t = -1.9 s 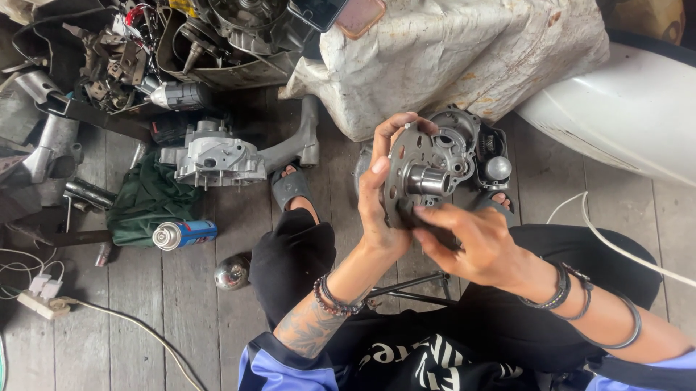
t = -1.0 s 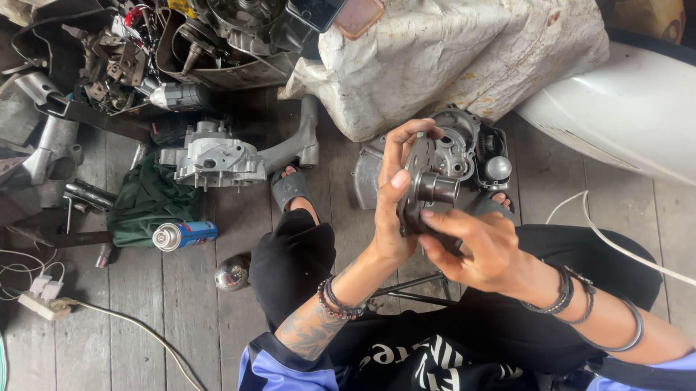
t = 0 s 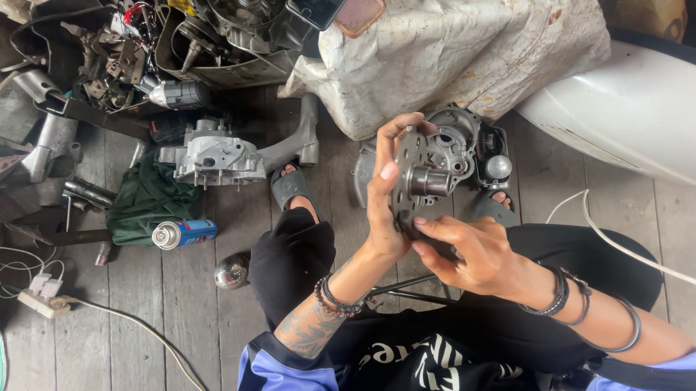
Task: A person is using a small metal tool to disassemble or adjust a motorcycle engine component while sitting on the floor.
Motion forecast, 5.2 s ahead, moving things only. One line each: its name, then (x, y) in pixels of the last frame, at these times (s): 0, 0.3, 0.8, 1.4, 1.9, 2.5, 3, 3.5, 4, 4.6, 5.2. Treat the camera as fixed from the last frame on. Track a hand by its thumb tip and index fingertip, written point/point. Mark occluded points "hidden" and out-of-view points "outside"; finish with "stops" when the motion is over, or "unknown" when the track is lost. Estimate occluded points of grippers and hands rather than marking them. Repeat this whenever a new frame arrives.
small dark flat tool: (436, 243) (443, 240) (444, 238) (438, 231) (436, 234) (438, 229) (441, 232) (437, 227) (435, 239) (434, 244) (434, 245)
left hand: (390, 165)/(420, 117) (402, 167)/(427, 122) (408, 165)/(432, 123) (385, 158)/(418, 119) (380, 156)/(414, 116) (387, 160)/(420, 121) (398, 162)/(421, 121) (388, 161)/(413, 117) (383, 158)/(412, 114) stops
right hand: (424, 238)/(418, 219) (430, 235)/(427, 214) (434, 235)/(431, 212) (420, 223)/(417, 205) (419, 231)/(415, 211) (420, 223)/(416, 205) (429, 228)/(424, 207) (420, 221)/(419, 203) (422, 234)/(416, 213) (420, 238)/(416, 221) (421, 239)/(417, 223)

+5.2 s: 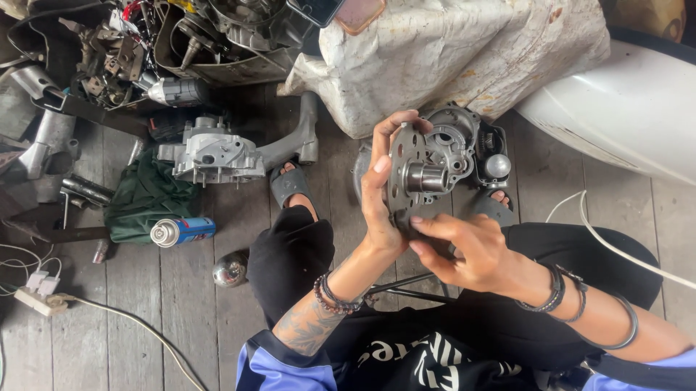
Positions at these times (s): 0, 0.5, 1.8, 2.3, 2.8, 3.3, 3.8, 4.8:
small dark flat tool: (434, 242) (437, 227) (434, 239) (438, 224) stops
right hand: (421, 237)/(417, 220) (419, 222)/(415, 204) (419, 231)/(414, 214) (421, 218)/(417, 199) (419, 225)/(415, 207) (425, 230)/(419, 208) (420, 227)/(419, 209) (419, 224)/(417, 206)

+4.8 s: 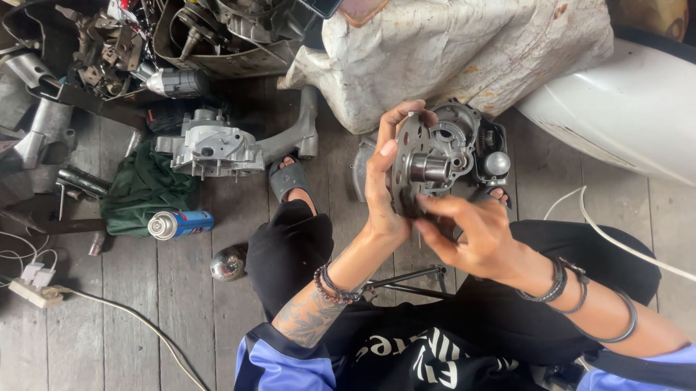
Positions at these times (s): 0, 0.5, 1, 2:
left hand: (390, 145)/(422, 106) (392, 145)/(424, 105) (395, 144)/(424, 105) (412, 151)/(436, 110)

